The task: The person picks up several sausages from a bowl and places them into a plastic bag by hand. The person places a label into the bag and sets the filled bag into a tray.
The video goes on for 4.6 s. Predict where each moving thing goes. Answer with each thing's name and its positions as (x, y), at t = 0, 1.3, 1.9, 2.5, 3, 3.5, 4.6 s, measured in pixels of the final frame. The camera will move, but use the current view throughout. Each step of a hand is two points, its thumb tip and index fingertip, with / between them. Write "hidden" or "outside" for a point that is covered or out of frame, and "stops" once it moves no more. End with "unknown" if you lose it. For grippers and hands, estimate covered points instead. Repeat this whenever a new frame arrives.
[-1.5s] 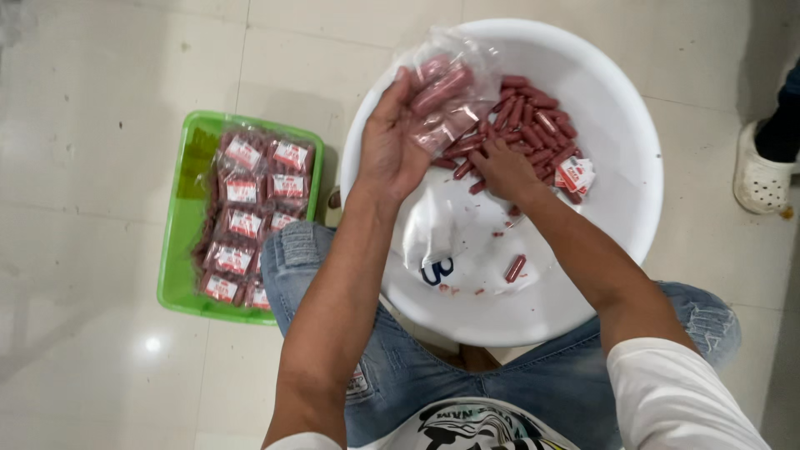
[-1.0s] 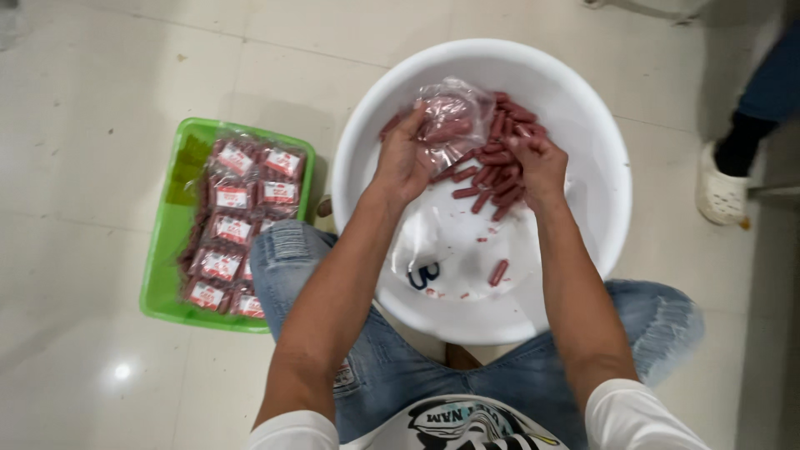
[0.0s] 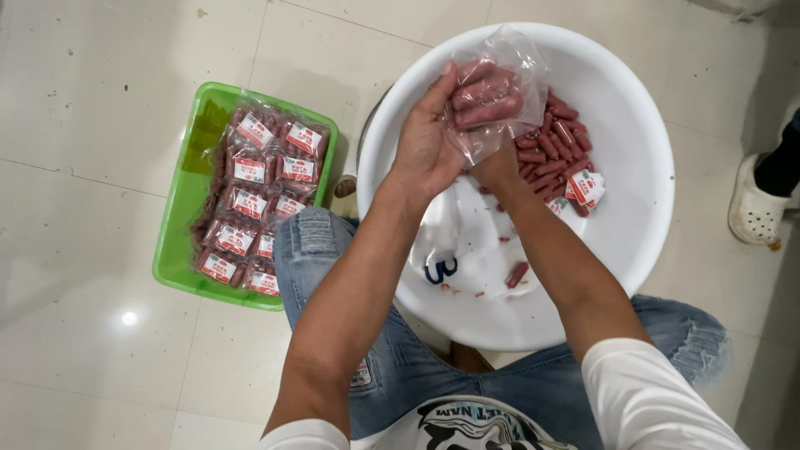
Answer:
clear plastic bag: (494, 94) (534, 164) (521, 146) (474, 84) (501, 112) (548, 214) (484, 132)
small bunch of red sausages: hidden (578, 148) (530, 124) hidden hidden hidden hidden
left hand: (454, 65)/(491, 67) (514, 115)/(535, 138) (505, 96)/(537, 120) (464, 74)/(467, 47) (481, 84)/(504, 87) (547, 183)/(559, 194) (454, 127)/(458, 97)
right hand: (466, 141)/(462, 143) (567, 153)/(572, 139) (536, 130)/(557, 128) (448, 143)/(448, 141) (559, 128)/(566, 112) (588, 201)/(577, 207) (634, 188)/(622, 162)

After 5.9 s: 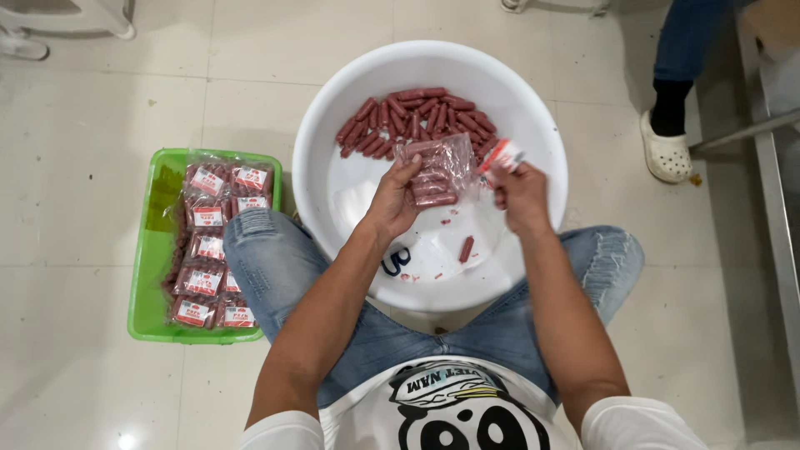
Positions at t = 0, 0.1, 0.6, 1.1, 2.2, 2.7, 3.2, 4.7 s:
clear plastic bag: (436, 170) (443, 186) (443, 198) (445, 201) (435, 175) (456, 197) (458, 178) hidden
red and white label: (501, 160) (476, 179) (460, 197) (462, 199) (414, 179) (450, 213) hidden hidden
left hand: (423, 153)/(424, 155) (436, 170)/(434, 168) (440, 178)/(437, 176) (445, 183)/(440, 180) (426, 169)/(417, 164) (459, 197)/(455, 185) (439, 189)/(450, 182) (224, 126)/(211, 114)
right hand: (492, 164)/(497, 172) (468, 189)/(474, 193) (450, 205)/(458, 204) (448, 207)/(456, 204) (448, 193)/(450, 193) (472, 186)/(473, 183) (494, 170)/(484, 179) (405, 213)/(417, 206)

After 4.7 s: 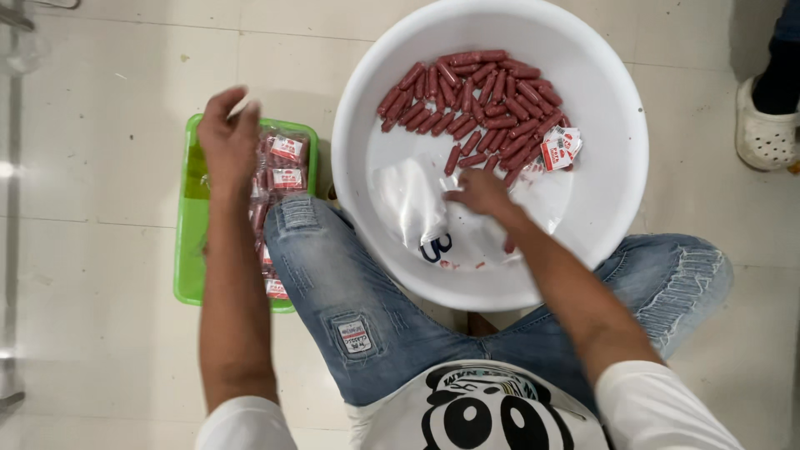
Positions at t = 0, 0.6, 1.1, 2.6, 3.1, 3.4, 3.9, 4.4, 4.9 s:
clear plastic bag: hidden (435, 180) (453, 192) (506, 230) (507, 247) (495, 236) (509, 236) (500, 232) (494, 243)
left hand: (255, 104)/(242, 91) (447, 141)/(428, 143) (464, 158)/(467, 164) (482, 193)/(484, 190) (506, 228)/(504, 214) (479, 187)/(486, 192) (503, 202)/(504, 201) (511, 206)/(507, 199) (477, 216)/(466, 228)
right hand: (445, 199)/(459, 189) (466, 177)/(468, 175) (461, 177)/(473, 175) (527, 193)/(536, 170) (506, 208)/(509, 199) (517, 191)/(511, 193) (535, 178)/(527, 201) (506, 228)/(504, 230) (508, 212)/(527, 229)

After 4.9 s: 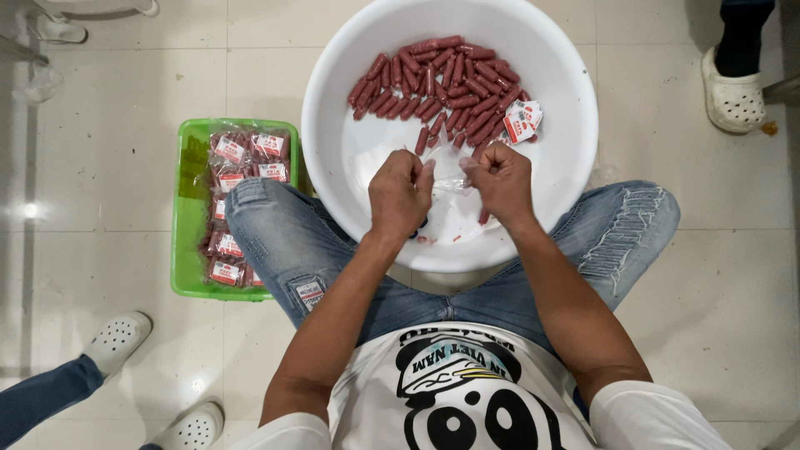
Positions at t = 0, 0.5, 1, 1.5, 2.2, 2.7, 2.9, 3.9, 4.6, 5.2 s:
clear plastic bag: (449, 190) (472, 162) (452, 129) (405, 84) (416, 115) (428, 127) (429, 121) (432, 113) (442, 119) (394, 72)
handful of red sausages: hidden hidden hidden (499, 80) (486, 84) (454, 130) (466, 123) (465, 108) (440, 123) hidden
left hand: (428, 164)/(419, 175) (496, 204)/(464, 176) (437, 109)/(442, 108) (379, 88)/(382, 86) (394, 99)/(398, 100) (421, 105)/(426, 106) (408, 105)/(417, 107) (411, 90)/(425, 93) (418, 85)/(446, 97) (375, 75)/(383, 57)
right hand: (460, 161)/(479, 175) (479, 140)/(490, 140) (436, 122)/(445, 114) (478, 101)/(489, 66) (479, 83)/(478, 70) (439, 131)/(445, 121) (465, 113)/(472, 110) (483, 105)/(475, 85) (459, 97)/(469, 90) (470, 83)/(486, 95)

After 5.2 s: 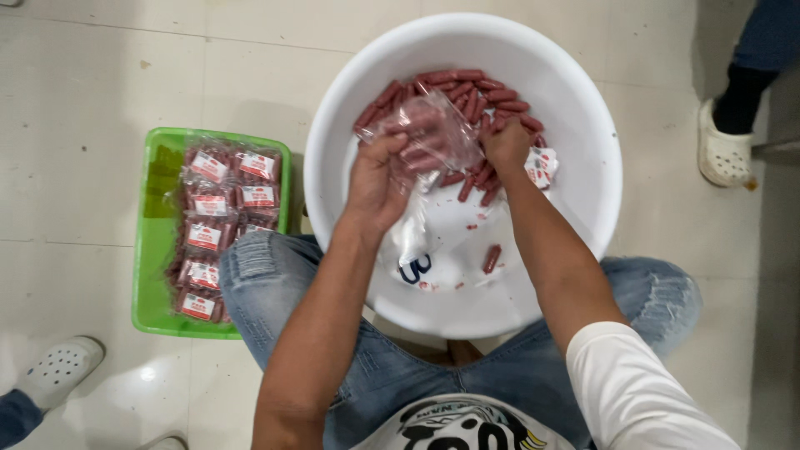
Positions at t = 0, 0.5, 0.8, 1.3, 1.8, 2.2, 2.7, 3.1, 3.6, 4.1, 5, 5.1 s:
clear plastic bag: (428, 134) (448, 135) (450, 150) (422, 128) (457, 150) (461, 159) (439, 140) (459, 141) (459, 144) (470, 223) (482, 201) (468, 203)
red and white label: hidden hidden hidden hidden hidden hidden hidden (543, 156) (546, 163) (561, 193) (563, 183) (569, 184)
small bunch of red sausages: (499, 124) (493, 125) (462, 128) hidden hidden hidden hidden hidden hidden hidden hidden hidden
left hand: (407, 136)/(415, 114) (422, 119)/(442, 117) (446, 133)/(458, 120) (398, 121)/(412, 114) (436, 129)/(458, 129) (450, 124)/(459, 131) (423, 120)/(427, 118) (434, 120)/(448, 117) (438, 126)/(446, 125) (445, 199)/(465, 198) (469, 184)/(474, 184) (454, 185)/(458, 183)
right hand: (482, 118)/(496, 131) (510, 125)/(522, 107) (495, 115)/(492, 126) (471, 143)/(471, 128) (487, 135)/(492, 117) (485, 132)/(476, 137) (515, 122)/(511, 121) (537, 174)/(549, 173) (550, 183)/(550, 189) (592, 182)/(570, 174) (564, 213)/(574, 177) (573, 192)/(572, 186)

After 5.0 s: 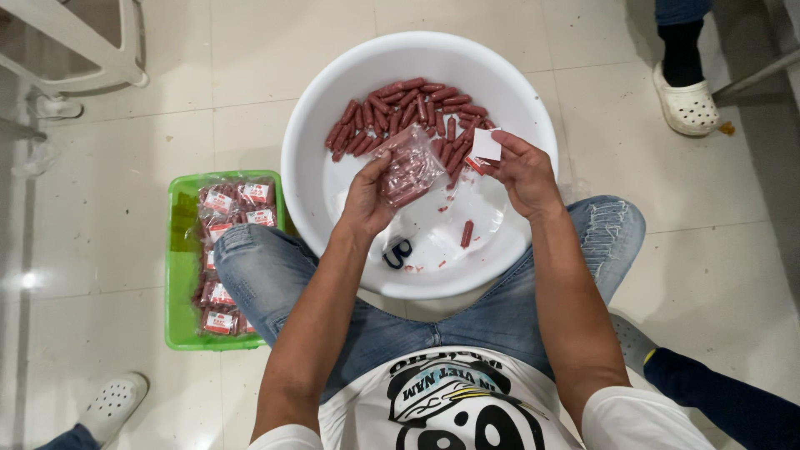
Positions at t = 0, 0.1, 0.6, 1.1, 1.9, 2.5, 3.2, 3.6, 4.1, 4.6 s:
clear plastic bag: (408, 166) (403, 174) (422, 178) (428, 187) (420, 143) (383, 165) (379, 190) (227, 160) (256, 254) hidden
red and white label: (486, 145) (494, 145) (457, 175) (440, 190) hidden hidden hidden hidden hidden hidden
left hand: (392, 153)/(399, 153) (386, 160)/(391, 160) (413, 159)/(417, 156) (418, 164)/(420, 168) (431, 187)/(443, 167) (372, 160)/(365, 146) (368, 186)/(371, 174) (219, 165)/(214, 149) (256, 244)/(261, 244) (257, 219)/(243, 209)
right hand: (493, 169)/(493, 137) (497, 151)/(496, 146) (463, 161)/(468, 175) (439, 184)/(448, 184) (457, 129)/(451, 111) (385, 158)/(385, 146) (363, 181)/(368, 183) (301, 142)/(298, 115) (459, 194)/(462, 193) (497, 173)/(497, 170)

